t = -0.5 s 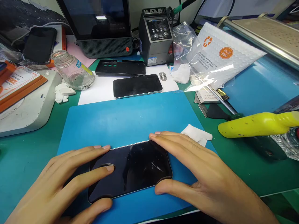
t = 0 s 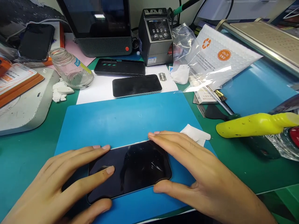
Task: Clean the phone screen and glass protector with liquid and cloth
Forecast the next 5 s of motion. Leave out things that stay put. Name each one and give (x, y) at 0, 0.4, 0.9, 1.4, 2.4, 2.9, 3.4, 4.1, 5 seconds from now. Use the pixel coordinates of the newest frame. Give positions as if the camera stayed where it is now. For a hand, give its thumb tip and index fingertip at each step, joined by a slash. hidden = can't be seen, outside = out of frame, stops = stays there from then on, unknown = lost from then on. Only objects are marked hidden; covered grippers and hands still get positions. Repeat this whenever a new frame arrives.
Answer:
black-screen smartphone with silver edge: (129, 170) (131, 165) (132, 161) (132, 161) (132, 161) (132, 161) (131, 161) stops
clear glass screen protector: (129, 169) (130, 165) (132, 160) (132, 160) (132, 160) (132, 160) (131, 160) stops
right hand: (154, 183)/(150, 136) (161, 209)/(165, 125) (158, 198)/(145, 168) (155, 189)/(145, 170) (185, 164)/(158, 152) (180, 168)/(154, 158) (148, 187)/(143, 139) (152, 183)/(155, 133) (148, 184)/(142, 142)

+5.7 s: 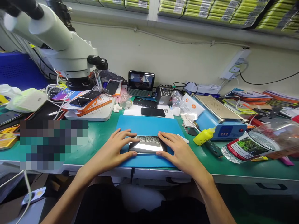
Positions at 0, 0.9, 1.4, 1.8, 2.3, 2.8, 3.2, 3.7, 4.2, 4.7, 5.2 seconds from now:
black-screen smartphone with silver edge: (147, 144) (145, 146) (149, 144) (155, 144) (158, 143) (158, 140) (162, 138) (158, 141) (158, 141) (157, 141) (153, 141)
clear glass screen protector: (147, 144) (145, 145) (146, 145) (148, 143) (150, 141) (148, 137) (153, 137) (150, 141) stops
left hand: (136, 152)/(140, 142) (132, 153)/(135, 131) (130, 147)/(130, 128) (137, 144)/(130, 144) (144, 143)/(136, 144) (146, 138)/(142, 134) (145, 143)/(152, 130) (143, 141)/(146, 133) (146, 136)/(146, 133) (144, 152)/(145, 128) (133, 154)/(138, 131)
right hand: (157, 151)/(156, 135) (160, 138)/(155, 130) (164, 139)/(162, 130) (166, 141)/(163, 131) (164, 141)/(163, 129) (164, 140)/(162, 126) (167, 135)/(165, 124) (165, 135)/(163, 127) (165, 137)/(163, 128) (165, 135)/(162, 129) (140, 153)/(137, 152)

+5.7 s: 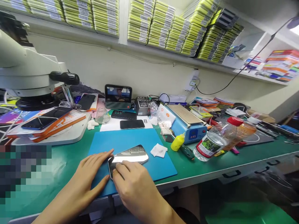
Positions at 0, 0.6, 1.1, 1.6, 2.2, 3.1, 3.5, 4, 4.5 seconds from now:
black plastic scraper: (169, 138) (169, 138) (169, 138) (169, 138) (166, 137) (162, 135) (130, 143) (129, 156) (139, 149)
left hand: (107, 172)/(113, 152) (108, 173)/(115, 155) (109, 176)/(116, 160) (114, 171)/(122, 158) (172, 144)/(172, 138) (162, 126)/(158, 126) (121, 141)/(119, 146) (118, 149)/(117, 150) (117, 168)/(112, 148)
right hand: (115, 178)/(115, 175) (116, 178)/(114, 176) (121, 172)/(123, 173) (193, 153)/(193, 148) (182, 143)/(184, 144) (185, 145)/(189, 140) (177, 143)/(182, 138) (155, 158)/(153, 145) (140, 139)/(139, 142)

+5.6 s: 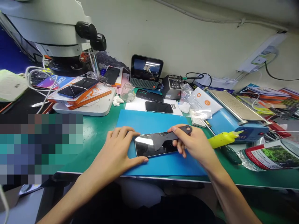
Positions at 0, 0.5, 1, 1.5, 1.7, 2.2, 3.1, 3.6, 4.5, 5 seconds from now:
black plastic scraper: (169, 136) (166, 138) (172, 139) (173, 140) (169, 143) (159, 142) (184, 139) (151, 144) (192, 138) (204, 137)
left hand: (146, 156)/(140, 135) (145, 156)/(140, 135) (144, 155)/(140, 137) (144, 155)/(139, 138) (144, 155)/(139, 138) (146, 157)/(141, 136) (149, 157)/(141, 133) (148, 158)/(142, 134) (141, 152)/(140, 135) (139, 147)/(134, 127)
right hand: (169, 126)/(167, 131) (166, 126)/(164, 132) (175, 128)/(171, 132) (174, 129)/(169, 133) (173, 130)/(168, 135) (161, 129)/(157, 134) (183, 128)/(179, 133) (153, 131)/(149, 138) (192, 127)/(185, 132) (217, 130)/(203, 131)

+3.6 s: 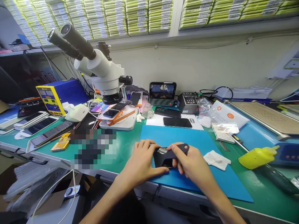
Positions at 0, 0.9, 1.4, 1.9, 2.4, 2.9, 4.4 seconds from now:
black plastic scraper: (170, 154) (204, 150) (213, 148) (205, 143) (187, 138) (185, 140) (199, 148)
left hand: (169, 170)/(162, 147) (162, 164)/(160, 149) (160, 159)/(154, 140) (160, 153)/(158, 140) (158, 153)/(158, 143) (158, 152)/(158, 142) (164, 160)/(160, 135)
right hand: (171, 143)/(168, 150) (209, 140)/(204, 146) (233, 143)/(224, 146) (219, 133)/(211, 139) (184, 128)/(190, 132) (180, 129)/(189, 134) (168, 163)/(160, 156)

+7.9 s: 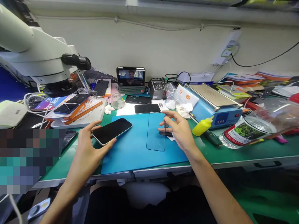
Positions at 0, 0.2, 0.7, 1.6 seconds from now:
clear glass screen protector: (156, 131) (154, 136) (150, 142) (146, 148)
yellow squeeze bottle: (202, 126) (202, 126) (202, 126) (174, 151)
right hand: (163, 116)/(162, 112) (160, 120)/(158, 114) (171, 129)/(169, 125) (171, 153)/(172, 139)

